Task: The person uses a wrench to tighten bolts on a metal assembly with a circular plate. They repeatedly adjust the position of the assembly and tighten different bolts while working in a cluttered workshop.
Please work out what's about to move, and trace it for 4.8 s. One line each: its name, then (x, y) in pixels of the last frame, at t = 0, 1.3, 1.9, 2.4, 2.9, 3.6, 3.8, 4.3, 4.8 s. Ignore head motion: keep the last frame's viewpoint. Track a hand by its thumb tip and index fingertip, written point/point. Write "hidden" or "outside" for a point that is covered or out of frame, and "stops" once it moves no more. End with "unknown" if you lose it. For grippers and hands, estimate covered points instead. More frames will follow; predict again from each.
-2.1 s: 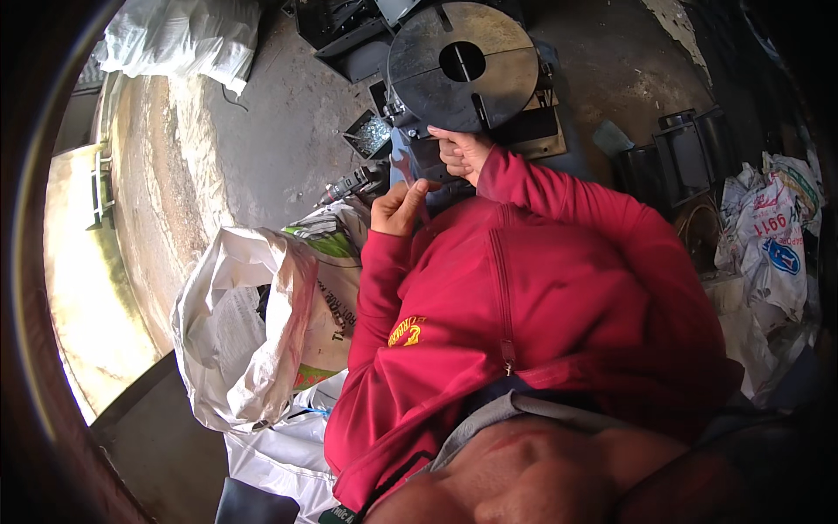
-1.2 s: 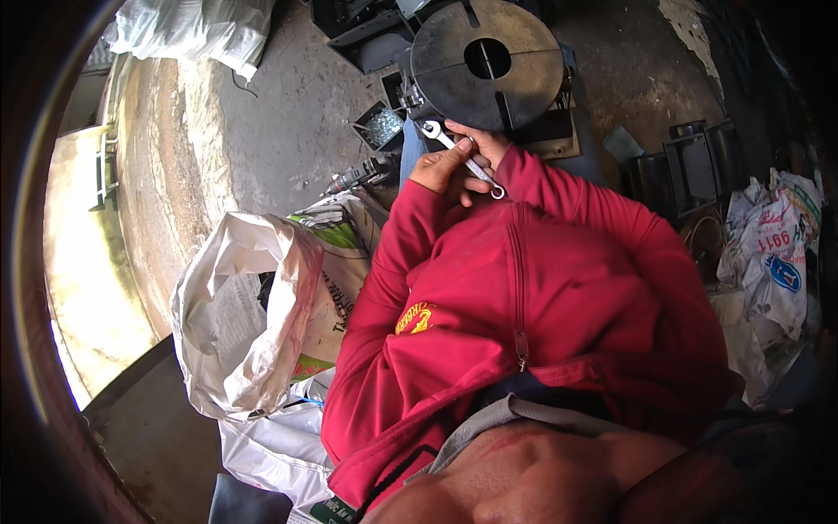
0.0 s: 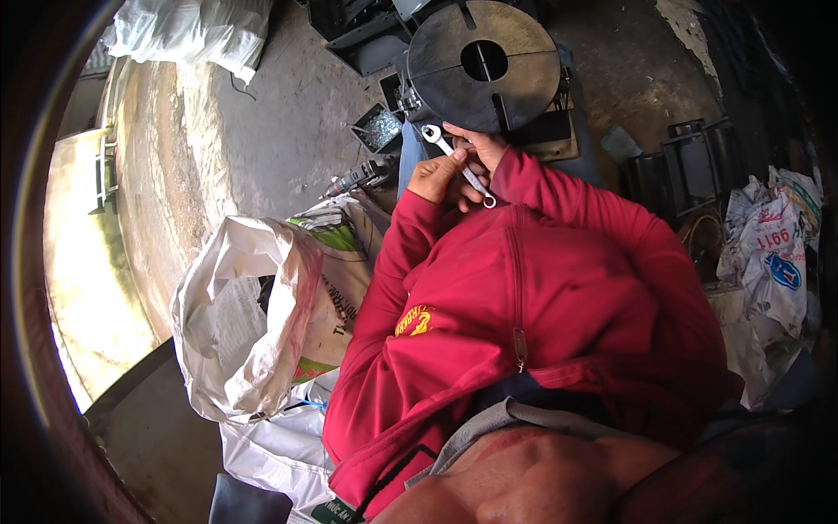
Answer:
silver combination wrench: (461, 166) (406, 175) (456, 163) (423, 182) (463, 164) (440, 182) (453, 172) (420, 173) (376, 162)
left hand: (453, 150)/(475, 168) (413, 149)/(421, 162) (440, 140)/(456, 150) (423, 150)/(431, 165) (441, 137)/(456, 146) (431, 149)/(437, 166) (439, 142)/(449, 156) (423, 138)/(427, 153) (381, 152)/(384, 146)
right hand: (452, 125)/(465, 154) (452, 124)/(453, 138) (451, 125)/(448, 146) (447, 125)/(461, 139) (452, 124)/(450, 144) (453, 119)/(448, 136) (453, 120)/(451, 142) (454, 122)/(461, 140) (445, 126)/(447, 143)

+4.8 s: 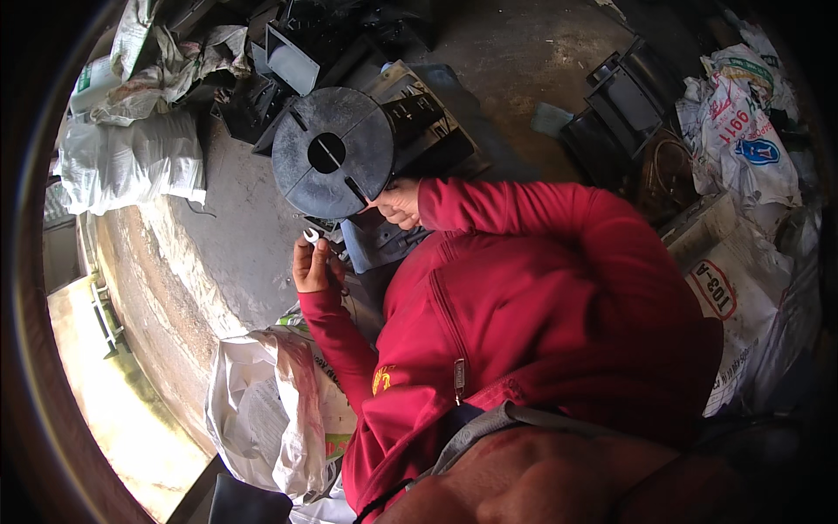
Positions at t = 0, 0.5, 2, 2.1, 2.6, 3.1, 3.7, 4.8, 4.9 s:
silver combination wrench: (321, 253) (332, 228) (426, 230) (437, 208) (438, 216) (436, 210) (445, 216) (402, 206) (405, 202)
black metal assembly with circular plate: (364, 155) (335, 170) stops
handful of small silver bolts and nuts: hidden hidden (468, 172) (467, 176) (454, 188) (455, 194) stops
left hand: (321, 244)/(322, 236) (329, 230)/(320, 207) (438, 210)/(433, 189) (445, 196)/(441, 172) (443, 207)/(443, 190) (445, 208)/(439, 193) (437, 214)/(440, 193) (422, 198)/(418, 181) (422, 193)/(418, 178)
right hand: (361, 199)/(369, 213) (433, 66)/(415, 77) (462, 131)/(420, 149) (456, 140)/(416, 155) (436, 159)/(405, 172) (436, 173)/(409, 183) (434, 175)/(409, 187) (434, 178)/(415, 185) (434, 179)/(416, 185)

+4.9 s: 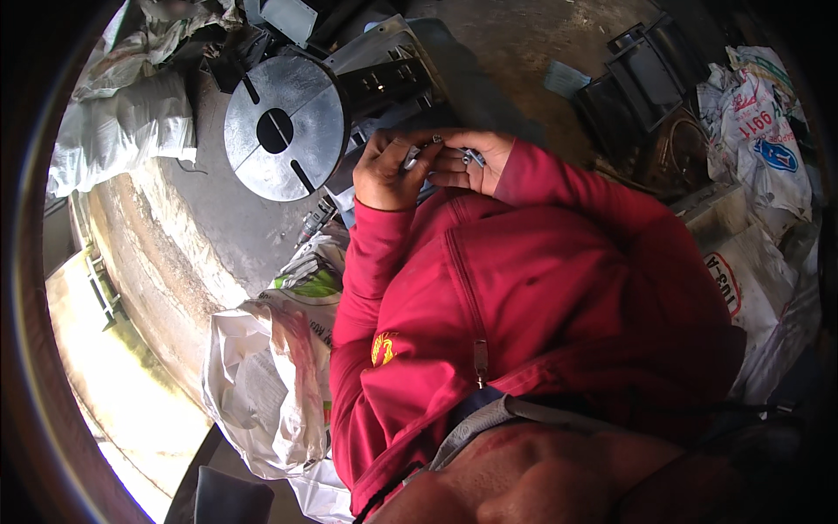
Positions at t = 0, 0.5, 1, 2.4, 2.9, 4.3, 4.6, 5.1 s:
silver combination wrench: (411, 159) (413, 162) (385, 168) (393, 178) (411, 160) hidden hidden hidden
black metal assembly with circular plate: (334, 123) (334, 123) (334, 123) (334, 124) (346, 121) (363, 110) (355, 106) (351, 105)
small silver bolt: (436, 140) (430, 139) (433, 120) (440, 107) hidden hidden hidden hidden
small silver nut: hidden hidden (408, 146) (406, 141) (419, 112) hidden hidden hidden
left hand: (430, 149)/(428, 133) (429, 147)/(423, 135) (418, 154)/(407, 145) (409, 150)/(398, 140) (415, 125)/(406, 111) (433, 120)/(445, 109) (438, 124)/(440, 106) (436, 116)/(430, 106)
right hand: (445, 134)/(424, 139) (446, 145)/(431, 144) (445, 117)/(438, 120) (448, 96)/(452, 107) (450, 100)/(453, 110) (447, 99)/(457, 122) (449, 95)/(468, 119) (443, 94)/(458, 117)

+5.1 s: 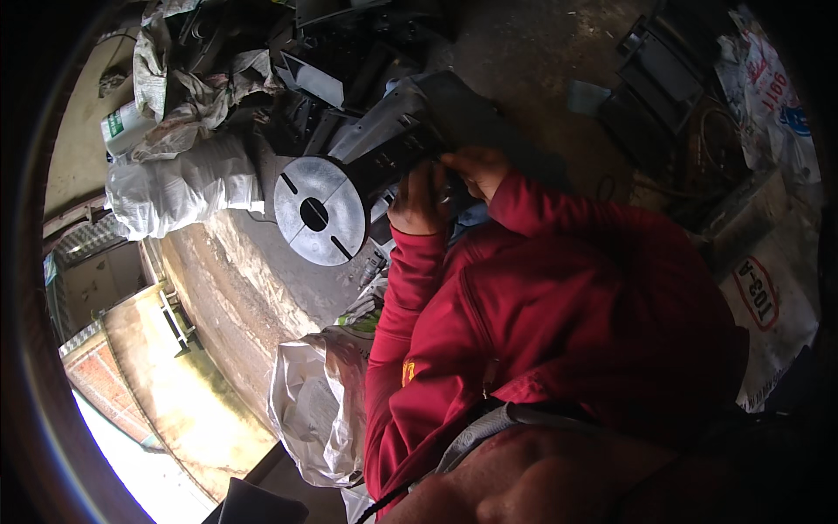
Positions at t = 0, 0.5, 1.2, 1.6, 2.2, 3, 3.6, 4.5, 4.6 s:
silver combination wrench: hidden hidden (359, 126) (347, 118) (373, 281) (443, 201) (450, 193) hidden hidden
black metal assembly with circular plate: (359, 186) (366, 195) (370, 198) (377, 197) (376, 187) (376, 181) (373, 183) (361, 182) (361, 181)
small silver nut: hidden hidden hidden (377, 127) (405, 250) (438, 161) hidden hidden hidden
left hand: (442, 175)/(434, 167) (284, 196)/(295, 191) (386, 140)/(387, 132) (371, 122)/(371, 115) (413, 262)/(407, 245) (434, 175)/(428, 168) (440, 181)/(437, 163) (443, 169)/(433, 156) (444, 167)/(433, 155)
right hand: (445, 154)/(462, 172) (449, 157)/(462, 171) (452, 157)/(473, 173) (457, 152)/(484, 167) (453, 155)/(470, 161) (456, 149)/(478, 161) (458, 150)/(475, 161) (448, 162)/(446, 161) (453, 173)/(438, 159)

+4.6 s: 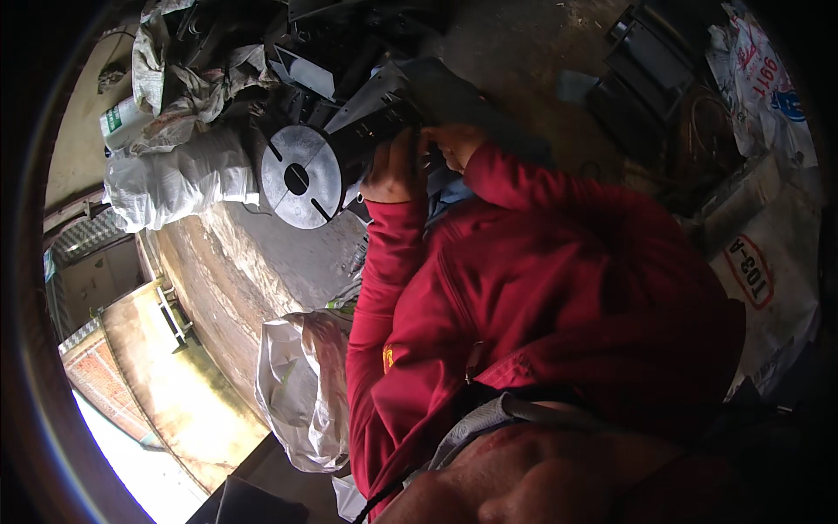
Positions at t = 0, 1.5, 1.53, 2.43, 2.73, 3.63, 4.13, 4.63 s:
silver combination wrench: hidden hidden hidden (432, 137) (433, 138) (450, 130) (443, 124) (446, 121)
black metal assembly with circular plate: (343, 157) (351, 159) (349, 160) (356, 151) (357, 150) (372, 137) (377, 133) (377, 132)
left hand: (420, 141)/(410, 129) (405, 185)/(400, 143) (406, 186)/(401, 144) (427, 141)/(417, 131) (431, 143)/(418, 128) (444, 136)/(432, 120) (437, 135)/(428, 127) (443, 130)/(431, 119)
right hand: (434, 150)/(419, 137) (432, 128)/(451, 144) (432, 128)/(450, 144) (441, 120)/(442, 133) (442, 120)/(443, 130) (460, 113)/(451, 117) (463, 104)/(457, 111) (460, 102)/(460, 112)

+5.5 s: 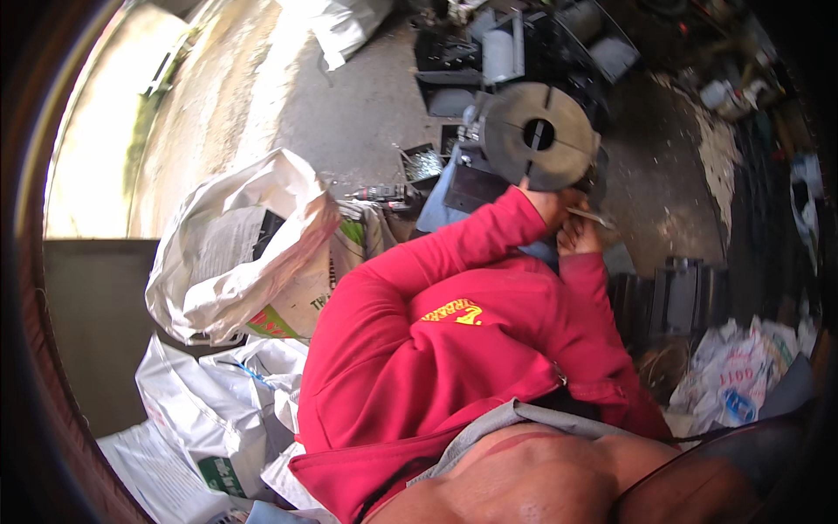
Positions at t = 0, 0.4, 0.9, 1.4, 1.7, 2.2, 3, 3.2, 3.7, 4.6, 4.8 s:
silver combination wrench: (580, 212) (572, 209) (563, 213) (568, 212) (562, 212) (551, 235) (567, 237) (534, 214) (555, 238) (555, 236) (566, 237)
left hand: (572, 212)/(579, 202) (568, 210)/(581, 196) (558, 212)/(574, 196) (564, 205)/(574, 195) (561, 208)/(565, 201) (554, 243)/(551, 250) (573, 221)/(568, 240) (550, 209)/(542, 222) (564, 225)/(557, 236) (563, 220)/(556, 230) (568, 217)/(565, 231)
right hand: (586, 209)/(576, 202) (577, 210)/(570, 204) (575, 209)/(565, 204) (577, 200)/(567, 207) (576, 198)/(571, 217) (578, 195)/(576, 219) (580, 195)/(570, 211) (575, 194)/(573, 217) (578, 193)/(570, 212) (576, 191)/(567, 207) (575, 190)/(565, 206)

